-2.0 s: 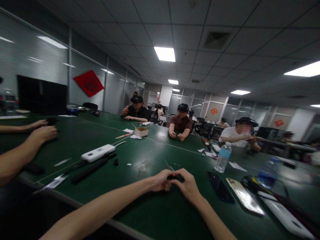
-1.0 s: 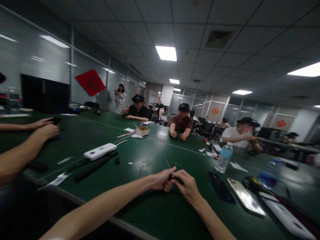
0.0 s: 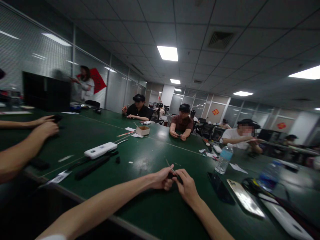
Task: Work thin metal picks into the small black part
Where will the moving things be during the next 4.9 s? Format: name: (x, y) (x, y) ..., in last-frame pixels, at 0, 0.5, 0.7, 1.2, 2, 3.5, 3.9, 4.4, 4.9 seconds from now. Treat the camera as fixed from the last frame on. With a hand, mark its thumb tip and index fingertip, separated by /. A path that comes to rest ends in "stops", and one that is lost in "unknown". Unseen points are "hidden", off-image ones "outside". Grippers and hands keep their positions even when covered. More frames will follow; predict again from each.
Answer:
left hand: (173, 164)/(172, 179) (173, 164)/(172, 179) (173, 164)/(172, 178) (172, 163)/(173, 176) (173, 164)/(174, 176) (172, 164)/(177, 173) (173, 165)/(177, 173) (177, 169)/(178, 173) (175, 178)/(177, 171)

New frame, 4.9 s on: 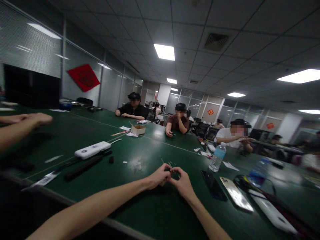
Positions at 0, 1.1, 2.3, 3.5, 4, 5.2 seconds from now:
left hand: (170, 177)/(172, 170) (171, 179)/(173, 175) (170, 178)/(174, 175) (169, 165)/(172, 171) (165, 161)/(170, 168) (165, 161)/(170, 165)
right hand: (170, 177)/(171, 172) (173, 175)/(172, 173) (174, 175)/(172, 172) (175, 173)/(174, 170) (174, 176)/(172, 171) (172, 177)/(169, 178)

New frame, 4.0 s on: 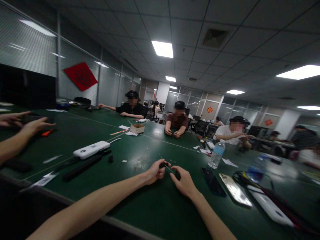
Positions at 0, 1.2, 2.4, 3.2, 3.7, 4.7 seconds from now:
thin metal pick with black handle: (174, 172) (173, 176) (167, 174) (171, 172) (171, 177) (171, 176)
right hand: (173, 174)/(172, 168) (171, 175)/(168, 176) (166, 173)/(164, 178) (172, 172)/(170, 176) (171, 174)/(168, 179) (171, 174)/(168, 179)

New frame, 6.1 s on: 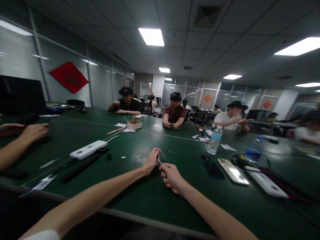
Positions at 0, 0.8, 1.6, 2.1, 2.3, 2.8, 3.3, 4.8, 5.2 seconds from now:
thin metal pick with black handle: (162, 166) (171, 160) (171, 164) (170, 164) (170, 165) (172, 165) (173, 166) (176, 161) (163, 176)
left hand: (158, 151)/(161, 152) (160, 150)/(164, 154) (161, 152)/(164, 154) (162, 153)/(164, 155) (161, 153)/(164, 155) (162, 155)/(165, 159) (164, 158)/(165, 161) (159, 151)/(160, 153) (160, 151)/(161, 153)
right hand: (163, 164)/(161, 169) (173, 159)/(170, 164) (170, 163)/(168, 165) (169, 164)/(168, 167) (168, 164)/(167, 168) (171, 166)/(170, 171) (171, 166)/(172, 171) (174, 162)/(176, 166) (161, 182)/(160, 178)

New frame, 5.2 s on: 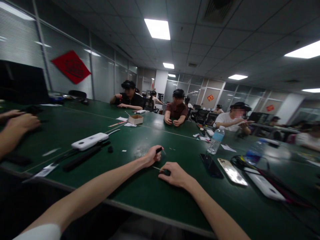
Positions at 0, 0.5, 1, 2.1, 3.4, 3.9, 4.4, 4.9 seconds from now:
small black part: (158, 150) (160, 151) (165, 158) stops
thin metal pick with black handle: (164, 171) (169, 163) (172, 158) (169, 161) stops
left hand: (161, 147)/(162, 149) (163, 149)/(164, 151) (168, 154)/(168, 160) (168, 150)/(164, 163) (167, 149)/(165, 164) (167, 149)/(165, 164) (166, 148)/(165, 164) (168, 149)/(166, 161)
right hand: (161, 177)/(161, 173) (166, 167)/(165, 164) (170, 161)/(170, 159) (168, 163)/(165, 157) stops

